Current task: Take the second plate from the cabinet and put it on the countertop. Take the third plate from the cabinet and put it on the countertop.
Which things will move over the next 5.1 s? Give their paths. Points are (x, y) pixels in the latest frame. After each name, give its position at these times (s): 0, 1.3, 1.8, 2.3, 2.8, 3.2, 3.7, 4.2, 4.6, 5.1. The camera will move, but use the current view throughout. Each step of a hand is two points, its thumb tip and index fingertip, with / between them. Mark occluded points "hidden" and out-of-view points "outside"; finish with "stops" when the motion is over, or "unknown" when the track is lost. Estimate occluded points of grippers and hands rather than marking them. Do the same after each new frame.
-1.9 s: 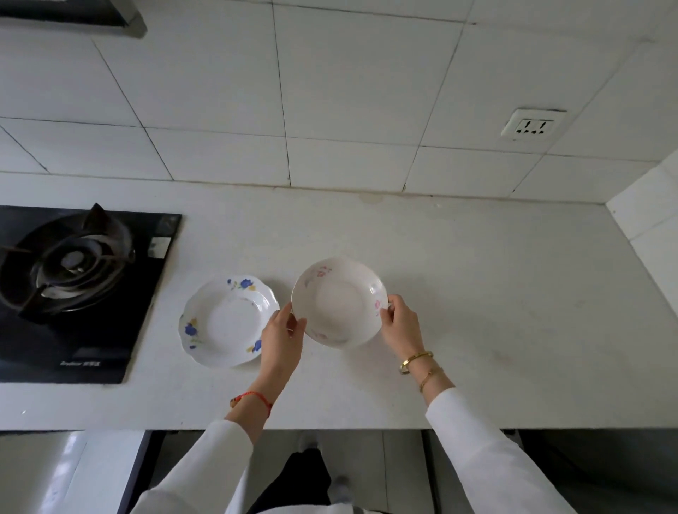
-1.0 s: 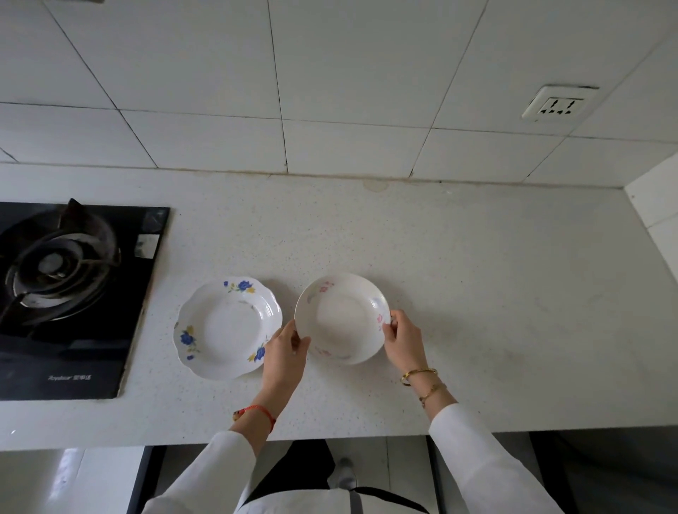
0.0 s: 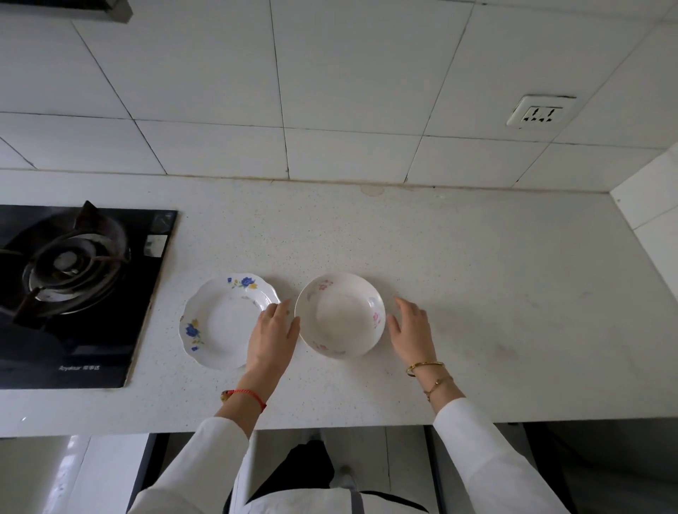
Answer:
white plate with red and orange pattern: hidden hidden (424, 380) (424, 380) (424, 380) (424, 380) (424, 380) (424, 380) (418, 368) (418, 364)
left hand: (297, 317)/(289, 300) outside/(303, 488) outside outside (402, 512)/(401, 487) (380, 425)/(382, 410) (375, 391)/(375, 376) (384, 354)/(380, 344) (394, 343)/(387, 333) (393, 344)/(389, 336)
right hand: (390, 315)/(397, 298) (475, 500)/(478, 466) outside outside (495, 498)/(494, 472) (437, 415)/(441, 402) (433, 386)/(438, 375) (441, 361)/(449, 351) (442, 356)/(448, 348) (437, 357)/(439, 351)

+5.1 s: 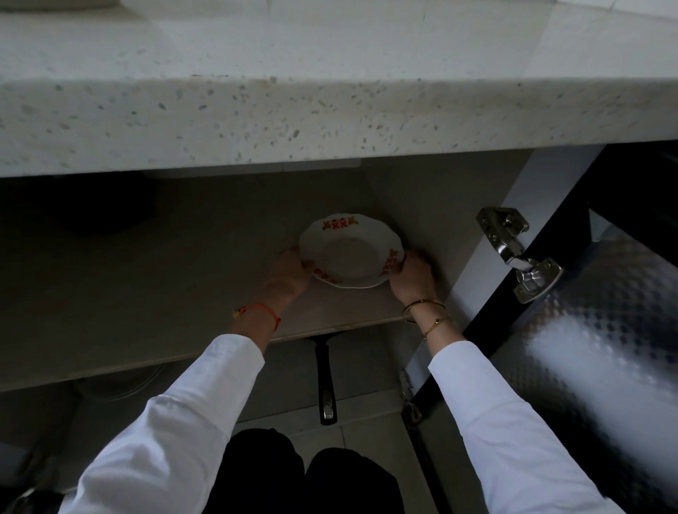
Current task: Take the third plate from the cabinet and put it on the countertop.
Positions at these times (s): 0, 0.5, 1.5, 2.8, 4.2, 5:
white plate with red and orange pattern: (351, 250) (349, 257) (310, 315) hidden hidden outside
left hand: (312, 258)/(307, 254) (311, 266)/(307, 264) (262, 321)/(262, 319) unknown
right hand: (395, 264)/(397, 260) (395, 272)/(390, 271) (378, 310)/(371, 301) outside outside outside

